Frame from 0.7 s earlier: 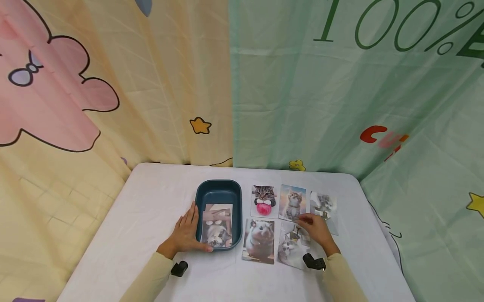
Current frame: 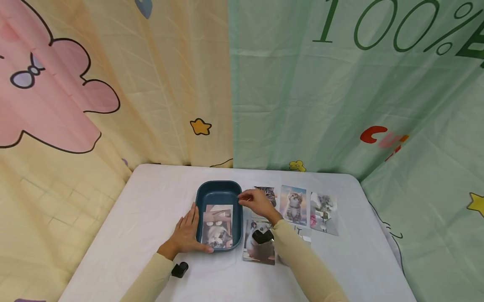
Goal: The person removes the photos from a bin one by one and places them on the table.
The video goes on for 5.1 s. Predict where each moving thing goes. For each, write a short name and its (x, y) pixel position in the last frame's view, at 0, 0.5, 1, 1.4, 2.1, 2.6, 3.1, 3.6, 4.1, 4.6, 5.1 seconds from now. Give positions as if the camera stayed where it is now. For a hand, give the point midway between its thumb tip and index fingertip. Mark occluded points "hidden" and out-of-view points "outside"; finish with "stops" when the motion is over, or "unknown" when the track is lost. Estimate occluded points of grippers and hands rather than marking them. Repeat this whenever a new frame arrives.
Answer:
photo of a pet with sunglasses: (218, 226) (218, 228) (217, 228) (217, 227) (243, 210) (293, 220) (328, 246) (330, 256) stops
right hand: (237, 201) (211, 211) (211, 218) (215, 211) (247, 193) (294, 203) (328, 227) (331, 238) (333, 238) (305, 214) (237, 202)

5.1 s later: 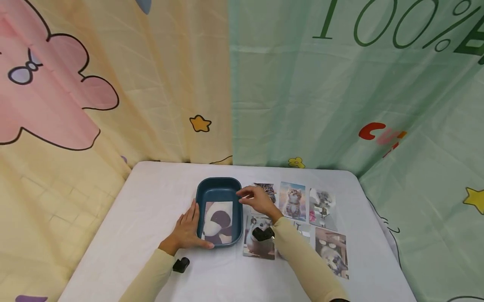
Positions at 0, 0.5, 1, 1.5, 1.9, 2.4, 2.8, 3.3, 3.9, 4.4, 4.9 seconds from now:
photo of a panda: (218, 223) (217, 223) (217, 223) (215, 225) (215, 225) (223, 218) (235, 210) (276, 213) (341, 233) (367, 253) hidden
right hand: (237, 198) (211, 204) (210, 208) (213, 208) (214, 207) (228, 198) (245, 192) (286, 193) (348, 214) (371, 231) unknown

